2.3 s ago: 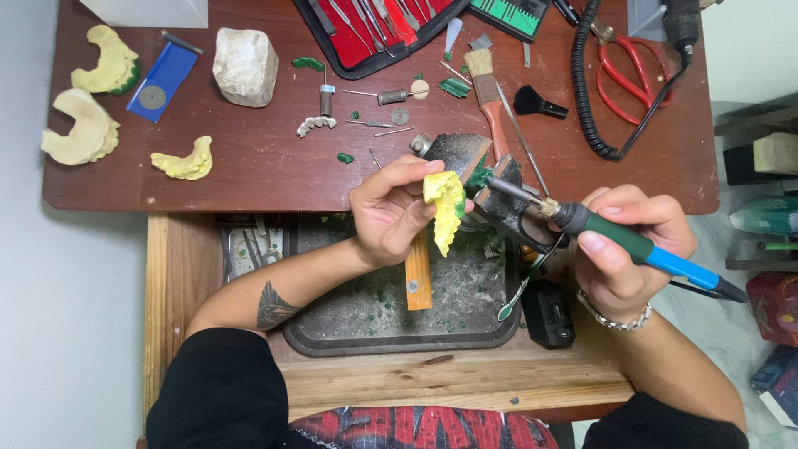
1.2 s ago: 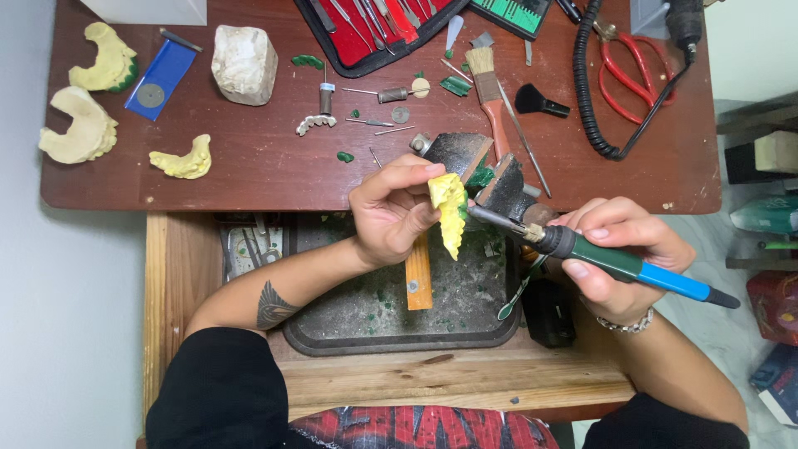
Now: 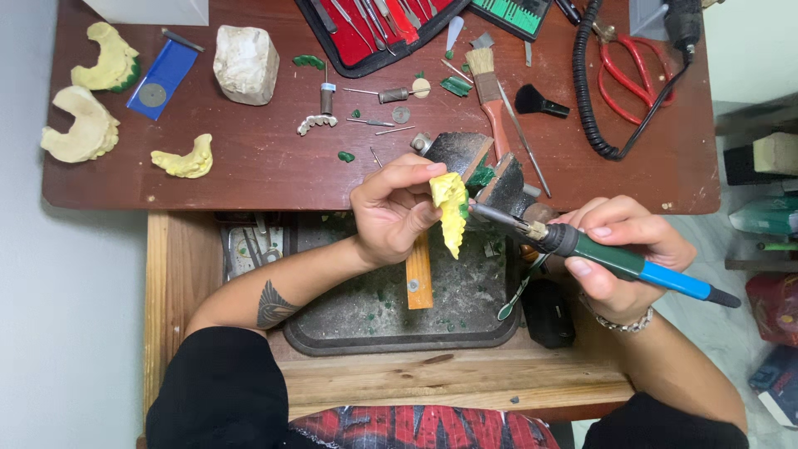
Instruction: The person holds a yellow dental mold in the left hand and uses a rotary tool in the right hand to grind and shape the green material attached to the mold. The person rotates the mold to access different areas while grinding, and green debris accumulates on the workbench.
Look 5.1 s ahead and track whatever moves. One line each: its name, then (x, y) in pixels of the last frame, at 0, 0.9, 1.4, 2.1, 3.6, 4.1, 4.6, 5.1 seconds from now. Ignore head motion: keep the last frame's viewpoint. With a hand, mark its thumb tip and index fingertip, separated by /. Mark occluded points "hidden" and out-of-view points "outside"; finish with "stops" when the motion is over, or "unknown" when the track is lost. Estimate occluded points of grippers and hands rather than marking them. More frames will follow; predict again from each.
green and blue soldering iron tool: (610, 258) (610, 259) (620, 253) (622, 244) (613, 254) stops
left hand: (436, 209)/(438, 171) (436, 210)/(435, 173) (454, 226)/(435, 185) (467, 235)/(430, 209) (461, 221)/(436, 204) (459, 222)/(437, 205) (466, 230)/(437, 205) (464, 229)/(437, 203)
right hand: (573, 259)/(599, 237) (574, 261)/(602, 239) (597, 259)/(619, 238) (587, 239)/(614, 224) (582, 257)/(603, 236) stops

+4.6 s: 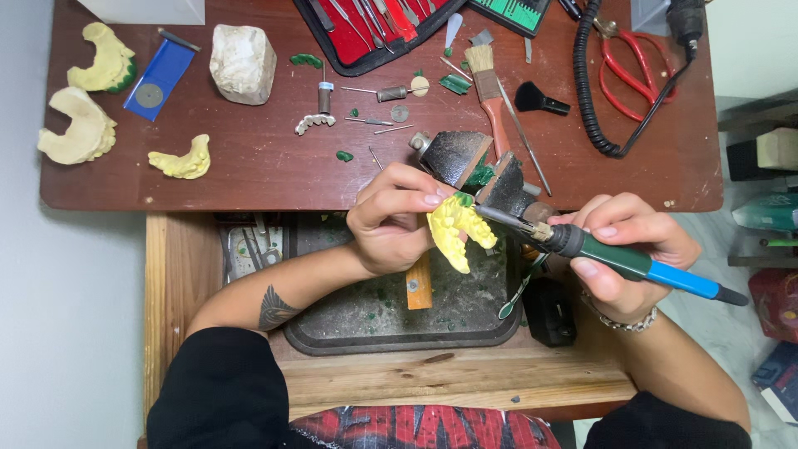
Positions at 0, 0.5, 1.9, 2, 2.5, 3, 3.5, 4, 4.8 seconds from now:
yellow dental mold with green wax: (456, 222) (456, 221) (443, 206) (442, 202) (448, 204) (452, 208) stops
green and blue soldering iron tool: (614, 254) (614, 255) (626, 240) (624, 238) (621, 238) (622, 248) (616, 254) stops
left hand: (465, 231)/(435, 205) (463, 229)/(435, 204) (443, 220)/(432, 181) (442, 218)/(426, 174) (450, 217)/(434, 179) (456, 220)/(433, 187) stops
right hand: (580, 257)/(607, 237) (582, 259)/(606, 238) (603, 243)/(626, 225) (596, 241)/(622, 223) (591, 237)/(617, 220) (598, 253)/(620, 232) (586, 258)/(609, 235) stops

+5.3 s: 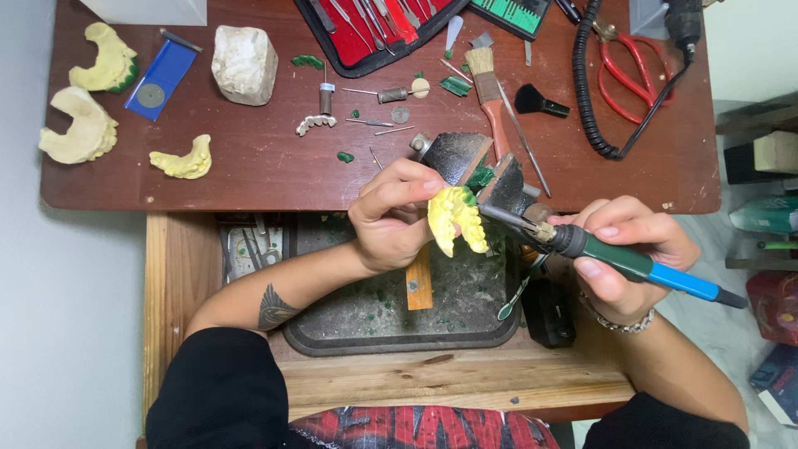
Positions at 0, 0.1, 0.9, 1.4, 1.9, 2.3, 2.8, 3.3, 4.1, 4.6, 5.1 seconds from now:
yellow dental mold with green wax: (454, 212) (454, 211) (454, 212) (455, 210) (448, 204) (441, 192) stops
green and blue soldering iron tool: (615, 254) (615, 255) (615, 254) (616, 256) (624, 250) (625, 239) (620, 238) (616, 252) (606, 254) stops
left hand: (454, 219)/(433, 191) (453, 219)/(434, 191) (453, 219)/(434, 191) (454, 219)/(433, 191) (445, 218)/(436, 175) (429, 198)/(424, 159) (432, 195)/(431, 156) stops
right hand: (585, 257)/(607, 237) (585, 259)/(608, 238) (586, 257)/(609, 237) (587, 260)/(610, 237) (607, 257)/(626, 235) (599, 240)/(620, 223) (591, 237)/(617, 219) (589, 255)/(610, 232) (571, 259)/(595, 235) stops

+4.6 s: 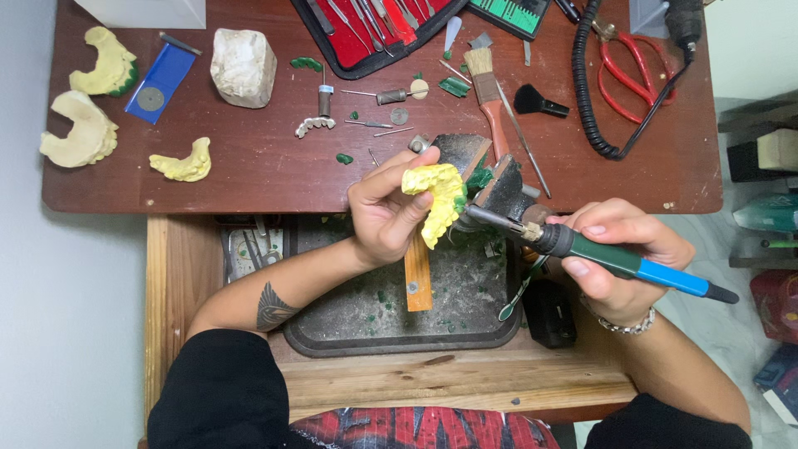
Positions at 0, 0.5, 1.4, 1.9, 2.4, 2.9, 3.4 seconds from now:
right hand: (570, 260)/(595, 234) (573, 260)/(597, 236) (578, 259)/(601, 237) (576, 258)/(600, 236) (581, 261)/(603, 238) (580, 261)/(601, 238) (596, 257)/(613, 231)

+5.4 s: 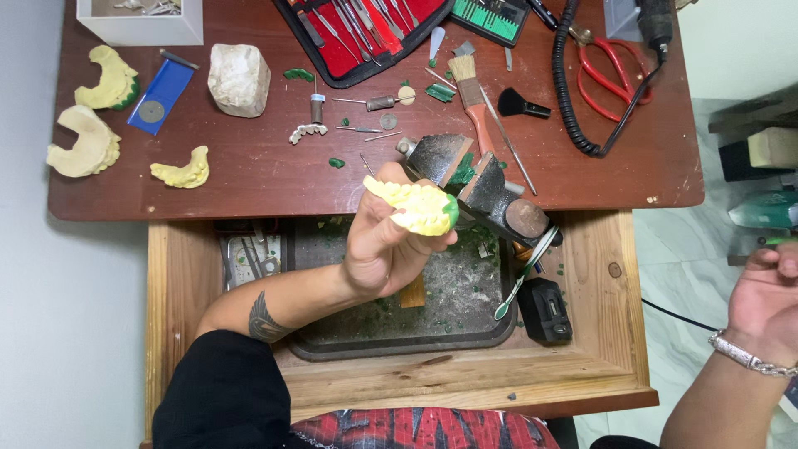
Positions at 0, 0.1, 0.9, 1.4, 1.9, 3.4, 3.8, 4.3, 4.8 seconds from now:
yellow dental mold with green wax: (419, 207) (419, 206) (424, 222) (424, 244) (408, 213) (427, 211) (425, 208) (411, 194) (424, 206)
green and blue soldering iron tool: (783, 242) (782, 241) (794, 222) (792, 237) (690, 217) (596, 213) (590, 241) (600, 229) (594, 238)
left hand: (403, 221)/(402, 198) (406, 218)/(403, 197) (412, 240)/(424, 192) (416, 273)/(420, 236) (423, 243)/(393, 203) (439, 227)/(421, 216) (432, 225)/(420, 215) (418, 208)/(397, 190) (448, 219)/(406, 215)
right hand: outside outside outside outside/(790, 272) (677, 224)/(684, 200) (569, 217)/(587, 197) (567, 252)/(582, 224) (584, 243)/(595, 214) (572, 249)/(589, 223)

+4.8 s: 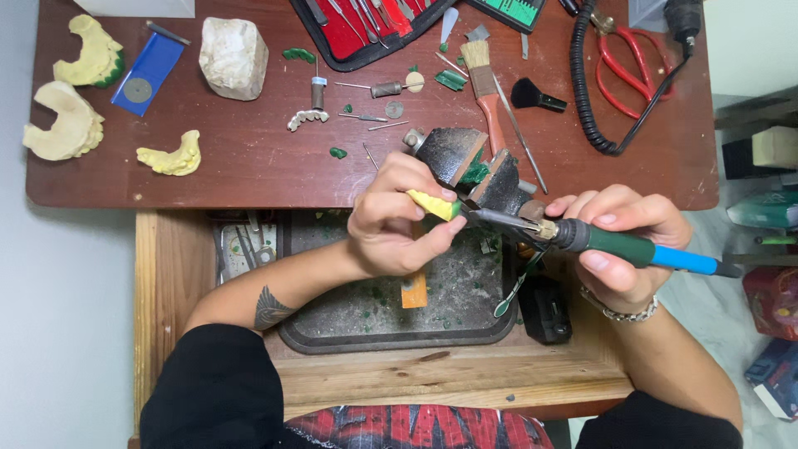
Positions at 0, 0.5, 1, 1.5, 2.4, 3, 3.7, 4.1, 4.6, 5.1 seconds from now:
yellow dental mold with green wax: (435, 205) (443, 207) (451, 205) (450, 203) (450, 203) (451, 204) (450, 203) (450, 205) (433, 198) (438, 203)
left hand: (460, 219)/(416, 214) (470, 214)/(419, 214) (475, 214)/(438, 186) (474, 210)/(437, 184) (472, 210)/(435, 185) (471, 209)/(436, 185) (472, 209)/(437, 185) (474, 208)/(437, 186) (459, 221)/(410, 180) (452, 215)/(417, 191)
right hand: (588, 255)/(608, 228) (590, 254)/(610, 229) (586, 252)/(607, 228) (584, 251)/(605, 227) (583, 250)/(603, 226) (580, 249)/(603, 226) (579, 249)/(604, 228) (582, 248)/(605, 224) (596, 238)/(620, 218) (586, 230)/(614, 213)

